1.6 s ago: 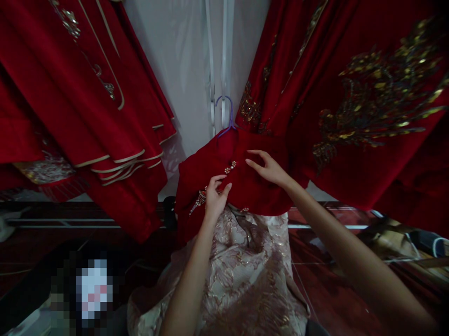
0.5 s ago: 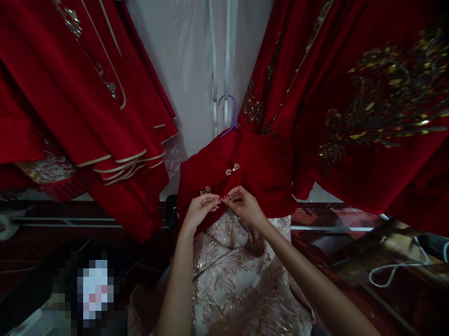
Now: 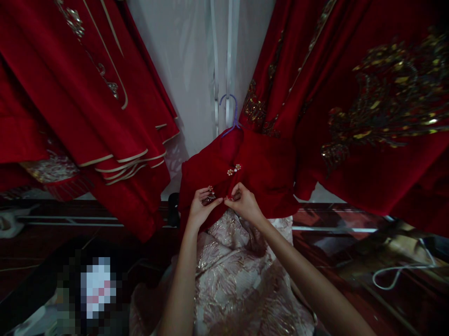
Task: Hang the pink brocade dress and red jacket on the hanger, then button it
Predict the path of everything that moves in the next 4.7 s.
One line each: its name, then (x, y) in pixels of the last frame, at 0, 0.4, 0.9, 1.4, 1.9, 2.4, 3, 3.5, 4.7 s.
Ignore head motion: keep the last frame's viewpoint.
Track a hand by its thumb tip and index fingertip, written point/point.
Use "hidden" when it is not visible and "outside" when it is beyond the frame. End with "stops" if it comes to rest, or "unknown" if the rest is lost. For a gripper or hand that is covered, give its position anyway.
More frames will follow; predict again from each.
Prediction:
left hand: (219, 199)/(209, 189) (211, 195)/(208, 188) (205, 192)/(205, 189) (207, 192)/(207, 189) (209, 192)/(208, 188) (211, 195)/(209, 192) (209, 214)/(206, 208) (213, 211)/(212, 207) (216, 210)/(215, 207)
right hand: (225, 198)/(232, 195) (210, 196)/(214, 191) (217, 191)/(216, 187) (214, 190)/(211, 187) (213, 189)/(210, 186) (214, 190)/(208, 187) (246, 212)/(243, 205) (242, 214)/(243, 212) (222, 207)/(218, 204)

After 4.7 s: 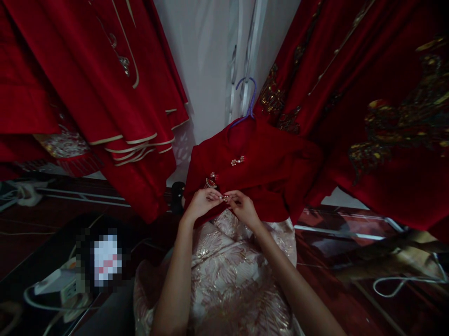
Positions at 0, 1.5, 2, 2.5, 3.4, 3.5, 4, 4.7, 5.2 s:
red jacket with flower buttons: (243, 174) (243, 172) (245, 173) (245, 172) (245, 171) (245, 172) (247, 172) (260, 175) (263, 175)
left hand: (221, 201)/(221, 198) (220, 200)/(223, 198) (220, 201)/(222, 196) (225, 201)/(223, 200) (214, 185)/(220, 185) (214, 183)/(218, 182) (218, 181)/(221, 179) (246, 165)/(245, 162) (248, 165)/(246, 161)
right hand: (228, 199)/(225, 196) (228, 197)/(225, 195) (242, 206)/(240, 204) (232, 208)/(234, 196) (238, 209)/(240, 206) (237, 209)/(239, 207) (238, 209)/(240, 208) (247, 216)/(254, 215) (248, 220)/(253, 215)

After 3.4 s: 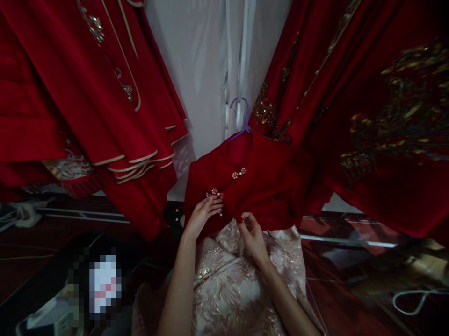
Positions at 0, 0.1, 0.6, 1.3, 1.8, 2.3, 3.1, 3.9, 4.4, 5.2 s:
red jacket with flower buttons: (244, 184) (244, 185) (247, 186) (264, 192) (269, 192) (273, 201) (261, 166) (202, 230) (205, 244) (205, 244)
pink brocade dress: (233, 283) (233, 283) (233, 283) (233, 283) (233, 283) (233, 283) (245, 270) (244, 270) (247, 269) (246, 275)
left hand: (215, 199)/(220, 198) (214, 197)/(218, 195) (218, 194)/(221, 192) (244, 177)/(244, 175) (247, 178)/(245, 174) (239, 175)/(243, 173) (214, 169)/(214, 166) (208, 163)/(210, 162) (195, 175)/(194, 169) (251, 190)/(248, 191)
right hand: (239, 222)/(241, 219) (238, 223)/(240, 220) (239, 223)/(241, 221) (248, 231)/(256, 229) (250, 234)/(255, 229) (248, 169)/(246, 165) (288, 142)/(291, 148) (297, 148)/(296, 156) (321, 149)/(320, 149) (299, 180)/(293, 179)

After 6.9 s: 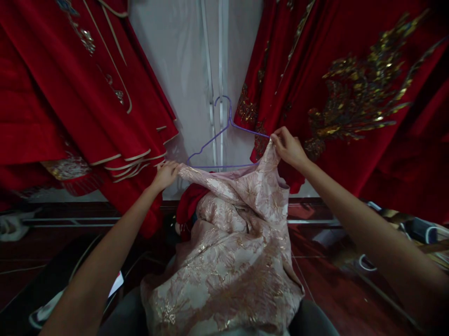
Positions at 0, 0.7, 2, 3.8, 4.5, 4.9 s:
red jacket with flower buttons: (189, 203) (189, 203) (188, 190) (222, 156) (223, 155) (227, 153)
left hand: (181, 167)/(181, 171) (201, 152)/(202, 156) (188, 157)/(189, 159) unknown
right hand: (273, 136)/(273, 137) (271, 138)/(274, 140) (268, 139)/(277, 141) (265, 136)/(264, 132) (279, 152)/(279, 148) (237, 163)/(235, 157)

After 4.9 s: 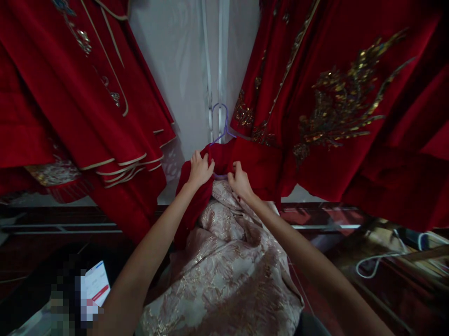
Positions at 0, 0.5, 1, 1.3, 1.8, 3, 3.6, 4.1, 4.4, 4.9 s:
red jacket with flower buttons: (228, 162) (229, 162) (230, 163) (231, 171) (232, 172) (233, 173) (233, 172) (233, 173) (233, 176) (234, 179)
left hand: (213, 161)/(211, 157) (214, 170)/(213, 165) (231, 178)/(230, 169) (231, 178)/(231, 175) (233, 179)/(232, 177) (235, 176)/(236, 177) (234, 177)/(234, 176) (236, 177)/(237, 176) (237, 193)/(233, 192) (266, 203)/(267, 192)
right hand: (235, 170)/(234, 163) (242, 166)/(240, 163) (238, 174)/(237, 166) (238, 172)/(233, 167) (235, 172)/(233, 169) (238, 174)/(237, 167) (238, 174)/(235, 165) (238, 171)/(239, 167) (243, 192)/(244, 187) (252, 166)/(255, 163)

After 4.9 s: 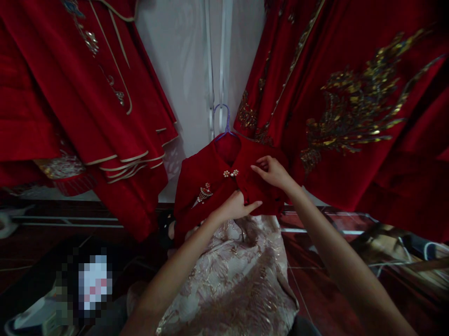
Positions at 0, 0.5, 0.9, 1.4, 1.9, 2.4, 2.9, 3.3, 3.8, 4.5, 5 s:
left hand: (264, 205)/(266, 193) (225, 183)/(221, 183) (241, 193)/(235, 183) (256, 209)/(254, 213) unknown
right hand: (251, 167)/(255, 164) (261, 166)/(263, 162) (261, 195)/(259, 196) (254, 193)/(250, 185) (261, 196)/(257, 195) (231, 208)/(233, 198) (234, 205)/(234, 202) (219, 196)/(219, 193) (211, 187)/(210, 184) stops

